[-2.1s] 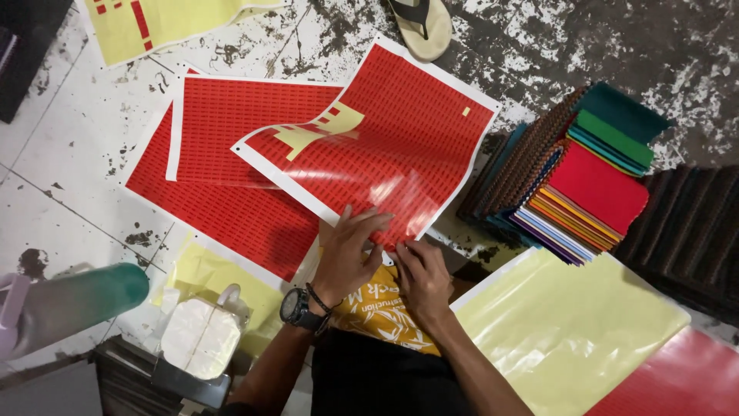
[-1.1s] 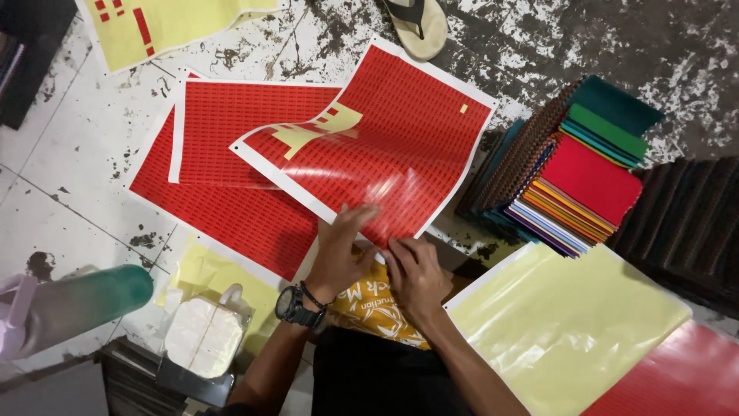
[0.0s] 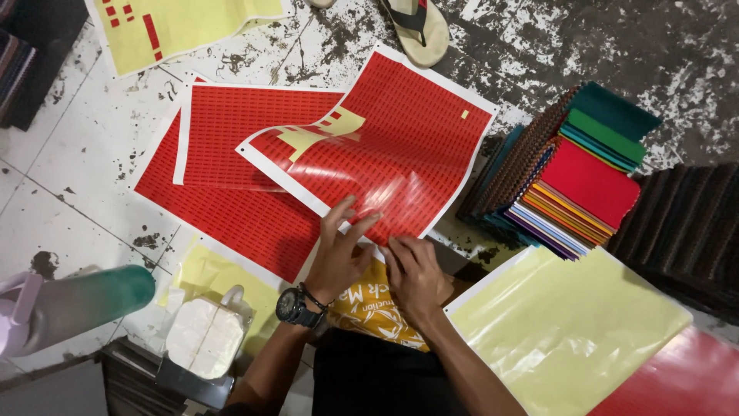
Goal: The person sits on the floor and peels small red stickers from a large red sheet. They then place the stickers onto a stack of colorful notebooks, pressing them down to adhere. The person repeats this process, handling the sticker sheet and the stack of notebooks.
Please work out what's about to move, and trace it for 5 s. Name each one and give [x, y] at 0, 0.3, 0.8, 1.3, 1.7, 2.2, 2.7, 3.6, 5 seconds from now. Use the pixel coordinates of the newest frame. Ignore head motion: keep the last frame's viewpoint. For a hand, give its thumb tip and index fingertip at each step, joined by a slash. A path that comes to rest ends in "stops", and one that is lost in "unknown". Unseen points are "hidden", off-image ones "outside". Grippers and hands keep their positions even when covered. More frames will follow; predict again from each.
curled red sticker sheet: [382, 155] [382, 155] [382, 156] [386, 155] [387, 154] [388, 156] [393, 155] [389, 152] [399, 161]
left hand: [372, 245]/[378, 218] [372, 244]/[381, 221] [371, 241]/[382, 219] [378, 250]/[368, 218] [369, 226]/[382, 205] [373, 225]/[380, 201] [354, 226]/[345, 194] [367, 204]/[355, 172] [615, 132]/[622, 152]
right hand: [381, 250]/[387, 240] [381, 250]/[390, 237] [382, 251]/[385, 241] [385, 270]/[385, 250] [372, 245]/[386, 232] [377, 249]/[382, 244] [360, 277]/[371, 260] [377, 237]/[382, 229] [640, 164]/[636, 157]

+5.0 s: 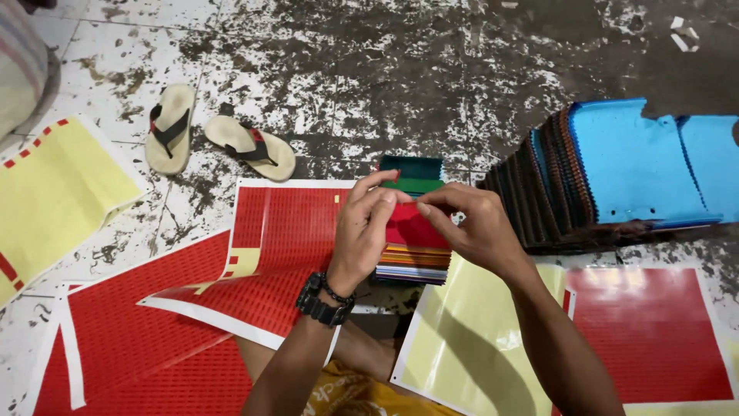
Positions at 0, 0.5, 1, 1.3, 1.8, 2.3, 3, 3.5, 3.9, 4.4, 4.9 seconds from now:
small red sticker: [413, 200] [398, 167] [391, 164] [392, 165] [391, 163] hidden hidden hidden hidden hidden hidden
left hand: [390, 195]/[410, 201] [366, 178]/[378, 172] [367, 177]/[381, 170] [372, 175]/[385, 168] [358, 168]/[379, 150] [371, 175]/[388, 145] [371, 175]/[389, 147] [365, 173]/[382, 156] [361, 177]/[376, 166] [368, 168]/[381, 167] [376, 168]/[381, 166]
right hand: [421, 205]/[417, 201] [405, 169]/[404, 169] [400, 170]/[397, 167] [397, 177]/[396, 171] [411, 156]/[418, 166] [400, 175]/[395, 162] [396, 174]/[392, 170] [401, 170]/[398, 168] [396, 167]/[393, 164] [398, 171]/[397, 166] [404, 167]/[404, 159]

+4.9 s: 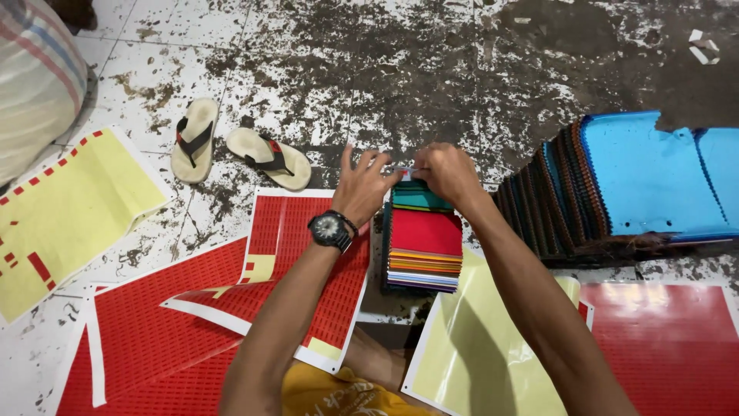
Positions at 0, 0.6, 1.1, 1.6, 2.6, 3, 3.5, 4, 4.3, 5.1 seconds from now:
small red sticker: hidden hidden hidden hidden [392, 169] [408, 174] [400, 174] [404, 172] hidden hidden
left hand: [390, 177]/[395, 176] [376, 171]/[396, 144] [377, 171]/[391, 157] [384, 178]/[395, 177] [372, 163]/[380, 132] [382, 164]/[397, 140] [375, 176]/[388, 175] [389, 178]/[398, 175] [390, 177]/[397, 175] [402, 139]/[407, 137]
right hand: [417, 176]/[418, 169] [413, 180]/[407, 173] [413, 179]/[409, 177] [414, 179]/[411, 176] [416, 191]/[413, 183] [413, 180]/[409, 178] [410, 181]/[408, 180] [414, 178]/[414, 162] [417, 176]/[417, 174] [403, 182]/[398, 181]

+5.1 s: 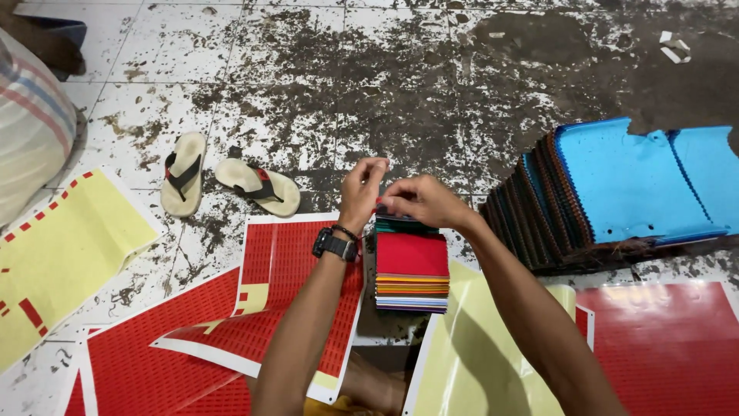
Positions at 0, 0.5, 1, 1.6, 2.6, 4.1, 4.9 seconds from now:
small red sticker: [379, 206] [385, 192] [388, 194] hidden hidden hidden hidden
left hand: [383, 162]/[388, 160] [365, 194]/[368, 188] [365, 203]/[376, 196] [372, 201]/[387, 196] [380, 158]/[393, 160] [374, 202]/[374, 194] [374, 204]/[387, 198]
right hand: [386, 205]/[381, 204] [391, 198]/[388, 194] [396, 200]/[393, 197] [406, 199]/[405, 186] [389, 211]/[384, 206] [394, 202]/[392, 199] [414, 200]/[410, 185]

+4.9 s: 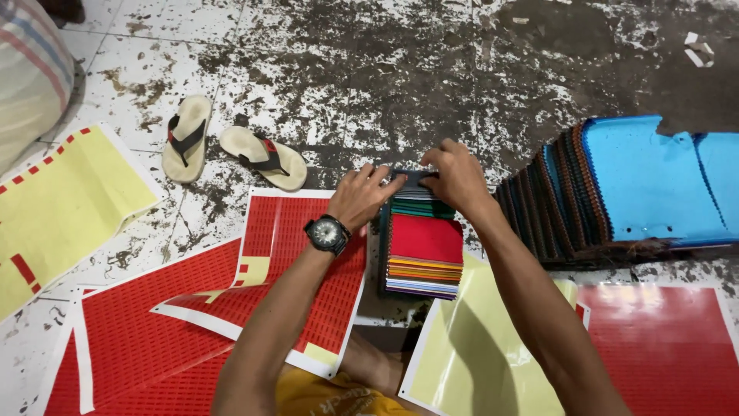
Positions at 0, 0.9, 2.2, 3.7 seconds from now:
left hand: [385, 183]/[399, 178] [400, 204]/[406, 190] [308, 258]/[323, 248] [300, 337]/[295, 334]
right hand: [426, 181]/[423, 165] [435, 214]/[429, 206] [402, 285]/[382, 272] [314, 353]/[313, 328]

